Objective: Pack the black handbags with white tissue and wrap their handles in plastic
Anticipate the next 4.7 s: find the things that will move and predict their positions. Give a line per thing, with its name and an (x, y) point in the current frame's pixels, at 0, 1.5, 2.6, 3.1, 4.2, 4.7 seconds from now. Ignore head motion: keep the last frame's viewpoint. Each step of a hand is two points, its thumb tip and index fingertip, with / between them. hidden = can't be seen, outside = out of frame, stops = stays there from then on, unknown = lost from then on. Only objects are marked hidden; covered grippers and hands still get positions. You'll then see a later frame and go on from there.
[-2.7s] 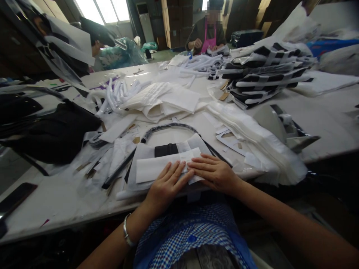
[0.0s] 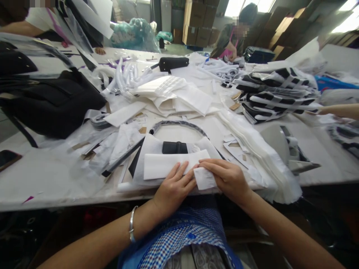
white tissue strip: (204, 178) (206, 217) (199, 171) (201, 167) (198, 160) (200, 161)
piece of clear tape: hidden hidden hidden hidden (297, 148) (334, 162)
right hand: (211, 167)/(198, 165) (221, 229)/(208, 222) (196, 160)/(198, 160) (196, 157)/(198, 153) (302, 146)/(299, 147) outside/(347, 162)

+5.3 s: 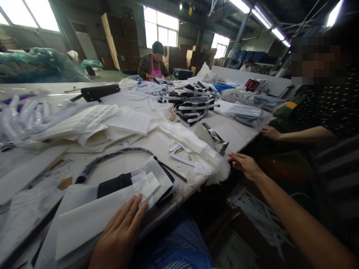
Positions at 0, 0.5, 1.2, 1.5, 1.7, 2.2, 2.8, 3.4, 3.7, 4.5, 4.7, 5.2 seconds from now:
black handbag wrapped in white tissue: (109, 205) (110, 206) (111, 204) (113, 203) (111, 204) (112, 204) (114, 203) (115, 201) (115, 204) (113, 202) (110, 204) (113, 199)
white tissue strip: (145, 186) (142, 186) (135, 191) (137, 190) (135, 191) (131, 193) (133, 191) (136, 191) (141, 190) (143, 188) (140, 160) (140, 160)
piece of clear tape: (229, 158) (239, 154) (173, 185) (151, 189) (144, 187) (141, 186) (139, 182) (140, 171) (139, 181) (139, 177) (135, 178) (135, 178)
left hand: (138, 222)/(147, 203) (138, 224)/(147, 203) (136, 218)/(145, 206) (141, 216)/(146, 206) (142, 216)/(145, 206) (141, 216)/(144, 206) (145, 212)/(147, 204) (146, 212)/(147, 202) (146, 212)/(148, 202) (143, 214)/(146, 203) (139, 221)/(145, 206) (82, 246)/(101, 217)
right hand: (230, 153)/(229, 156) (245, 155)/(239, 153) (177, 183)/(175, 180) (151, 191)/(158, 183) (144, 191)/(153, 181) (138, 187)/(144, 177) (135, 185)/(140, 171) (131, 165)/(137, 163) (135, 187)/(137, 176) (140, 177)/(134, 171) (140, 185)/(133, 179) (156, 188)/(138, 190)

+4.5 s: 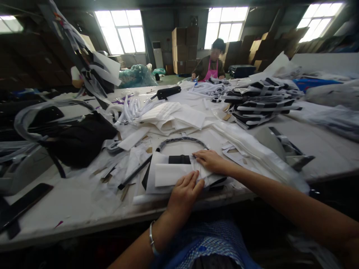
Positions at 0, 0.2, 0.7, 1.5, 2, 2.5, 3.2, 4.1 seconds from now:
black handbag wrapped in white tissue: (179, 171) (179, 171) (181, 168) (184, 164) (185, 160) (187, 155) (186, 153) (183, 148)
white tissue strip: (201, 170) (204, 146) stops
white tissue strip: hidden hidden hidden hidden hidden hidden (257, 154) (195, 199)
left hand: (199, 189)/(202, 182) (198, 191)/(203, 183) (164, 188)/(175, 175) (170, 185)/(178, 173) (178, 187)/(181, 170) (172, 176)/(182, 163) (172, 174)/(178, 159) (170, 171)/(172, 153)
right hand: (197, 161)/(192, 155) (200, 166)/(194, 160) (212, 174)/(198, 170) (187, 196)/(189, 192) (191, 185)/(191, 181) (250, 159)/(244, 151) (252, 150)/(247, 150) (180, 174)/(174, 163)

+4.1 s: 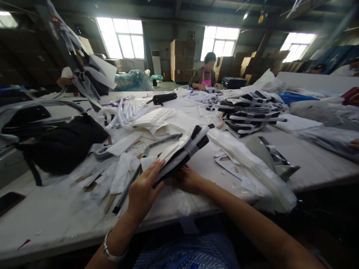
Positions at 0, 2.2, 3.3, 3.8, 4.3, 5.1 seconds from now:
black handbag wrapped in white tissue: (175, 155) (179, 177) (181, 175) (181, 175) (182, 175) (185, 177)
white tissue strip: (186, 209) (162, 146) (176, 197) (182, 223) (185, 227) (189, 230)
left hand: (160, 179)/(163, 160) (169, 200)/(180, 191) (170, 203)/(173, 188) (172, 205)/(174, 189) (176, 204)/(175, 188) (172, 200)/(178, 192)
right hand: (171, 182)/(166, 170) (157, 133)/(161, 136) (185, 201)/(169, 196) (179, 198)/(172, 189) (181, 196)/(170, 188) (199, 224)/(186, 223)

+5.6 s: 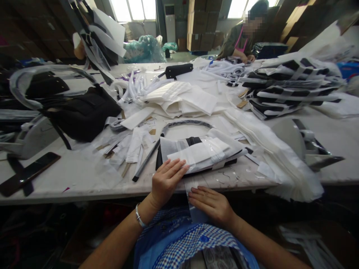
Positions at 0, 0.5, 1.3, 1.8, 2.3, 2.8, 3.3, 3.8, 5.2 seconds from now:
black handbag wrapped in white tissue: (197, 152) (197, 152) (190, 151) (189, 150) (191, 150) (192, 151) stops
white tissue strip: (195, 202) (195, 198) (186, 163) (189, 163) stops
piece of clear tape: hidden hidden hidden hidden hidden hidden (313, 142) (358, 155) (319, 183)
right hand: (201, 206)/(190, 203) (201, 196)/(189, 192) (184, 158)/(186, 159) (185, 156)/(189, 156) (187, 152)/(187, 149) (296, 127)/(294, 125) (317, 136)/(311, 142) outside (343, 189)/(318, 182)

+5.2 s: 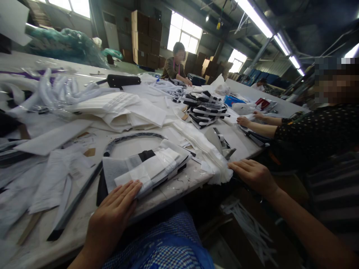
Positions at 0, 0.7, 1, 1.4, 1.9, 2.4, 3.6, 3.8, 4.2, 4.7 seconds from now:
black handbag wrapped in white tissue: (145, 169) (136, 170) (137, 170) (137, 170) (138, 170) (144, 169) (142, 171) (144, 172) (148, 172) (149, 172)
piece of clear tape: (228, 167) (137, 179) (132, 176) (131, 175) (132, 176) (129, 171) (129, 164) (131, 162) (134, 167) (134, 167)
left hand: (135, 200)/(141, 184) (132, 197)/(139, 185) (132, 197)/(139, 185) (132, 195)/(138, 187) (134, 195)/(141, 187) (132, 197)/(141, 187) (133, 196)/(142, 186) (134, 197)/(142, 187) (105, 175)/(109, 167) unknown
right hand: (237, 168)/(228, 167) (142, 179)/(147, 177) (139, 174)/(143, 171) (138, 172)/(139, 171) (136, 177)/(135, 170) (134, 171)/(136, 158) (128, 165)/(125, 163) (127, 154)/(130, 159) (178, 151)/(178, 142) (181, 160)/(185, 150)

